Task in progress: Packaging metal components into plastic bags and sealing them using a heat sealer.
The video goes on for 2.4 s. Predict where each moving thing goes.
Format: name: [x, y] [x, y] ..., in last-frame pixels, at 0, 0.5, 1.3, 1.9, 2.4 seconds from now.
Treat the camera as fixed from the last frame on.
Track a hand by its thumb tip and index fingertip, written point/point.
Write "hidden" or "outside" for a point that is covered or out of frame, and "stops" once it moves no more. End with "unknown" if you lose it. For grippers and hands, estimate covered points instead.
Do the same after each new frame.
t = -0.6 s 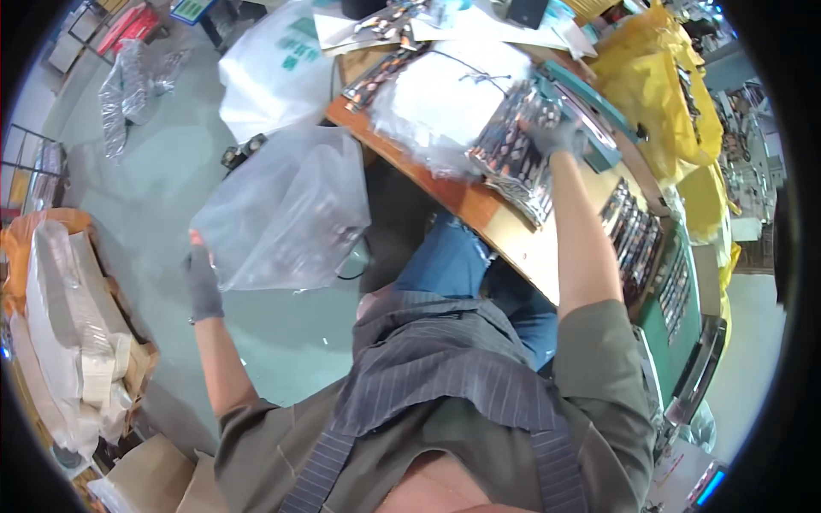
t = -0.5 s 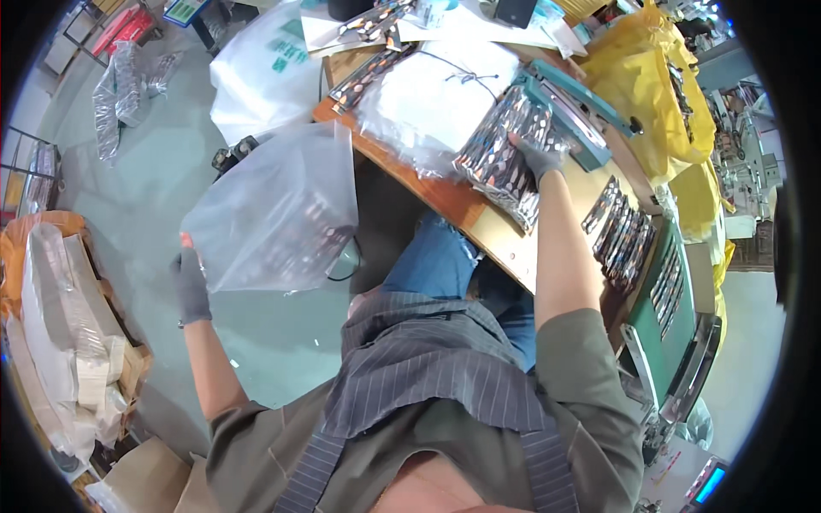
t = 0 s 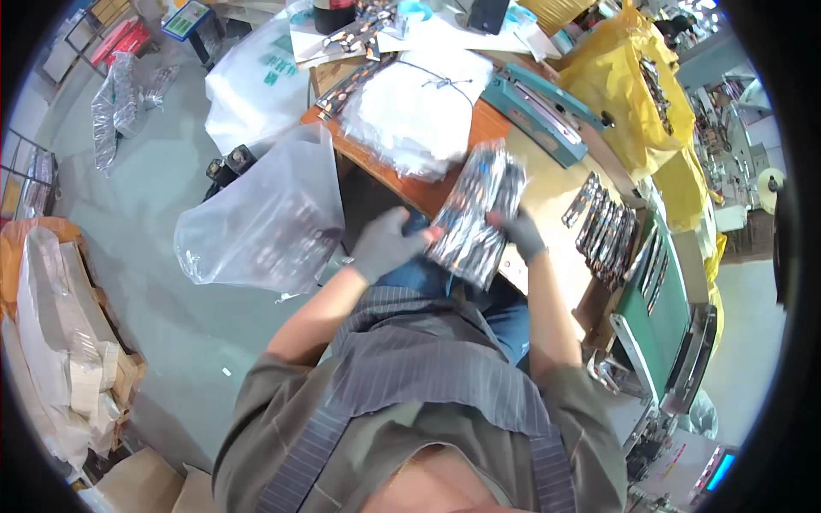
large translucent plastic bag: [267, 218] [252, 242] [277, 210] [294, 210] [294, 210]
clear pack of patterned metal strips: [477, 214] [334, 173] [279, 208] [279, 208] hidden
bunch of loose patterned metal strips: [604, 231] [604, 231] [604, 231] [604, 233] [593, 213]
left hand: [428, 234]/[410, 221] [225, 210]/[201, 197] [176, 233]/[187, 243] [532, 178]/[524, 161] [592, 199]/[576, 204]
right hand: [489, 218]/[496, 203] [379, 156]/[353, 153] [355, 159]/[318, 101] [620, 229]/[634, 245] [594, 209]/[581, 204]

